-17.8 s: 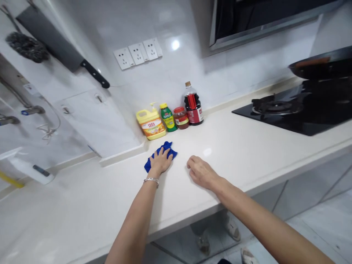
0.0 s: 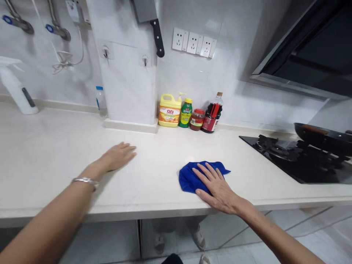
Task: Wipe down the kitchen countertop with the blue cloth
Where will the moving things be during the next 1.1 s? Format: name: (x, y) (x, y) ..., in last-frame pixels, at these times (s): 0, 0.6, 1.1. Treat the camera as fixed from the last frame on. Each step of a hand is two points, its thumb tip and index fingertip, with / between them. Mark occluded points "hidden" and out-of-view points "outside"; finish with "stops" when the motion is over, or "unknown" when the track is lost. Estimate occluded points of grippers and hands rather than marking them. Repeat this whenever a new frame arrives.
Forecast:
blue cloth: (202, 177) (139, 166) (148, 145)
left hand: (134, 153)/(134, 147) (115, 156)/(112, 147) (112, 156)/(110, 148)
right hand: (196, 189)/(192, 170) (129, 183)/(127, 163) (138, 152)/(140, 142)

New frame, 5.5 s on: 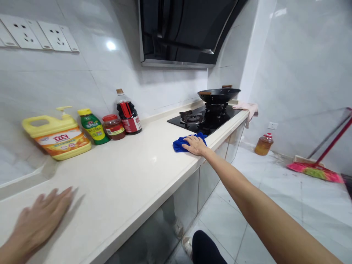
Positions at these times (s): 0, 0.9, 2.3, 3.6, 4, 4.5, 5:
blue cloth: (189, 143) (181, 161) (143, 160) (169, 159) (179, 147) (174, 141) (152, 145)
left hand: (70, 196)/(77, 187) (114, 181)/(113, 172) stops
right hand: (182, 145)/(182, 141) (176, 165)/(176, 161) (132, 165)/(135, 160) (165, 163)/(166, 158) (173, 147)/(175, 145) (163, 141)/(168, 138) (140, 147)/(146, 144)

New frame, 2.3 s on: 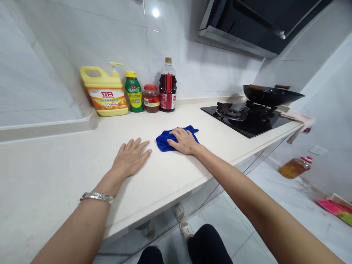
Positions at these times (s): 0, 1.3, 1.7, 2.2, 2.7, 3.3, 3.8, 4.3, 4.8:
blue cloth: (177, 139) (206, 146) (215, 138) (208, 129) (185, 126) (166, 140) (166, 147) (176, 160) (202, 155)
right hand: (167, 140)/(168, 136) (203, 149)/(201, 144) (209, 136)/(209, 134) (197, 126)/(201, 125) (173, 125)/(178, 123) (155, 145)/(154, 139) (154, 152)/(156, 146) (172, 168)/(172, 161) (197, 158)/(198, 153)

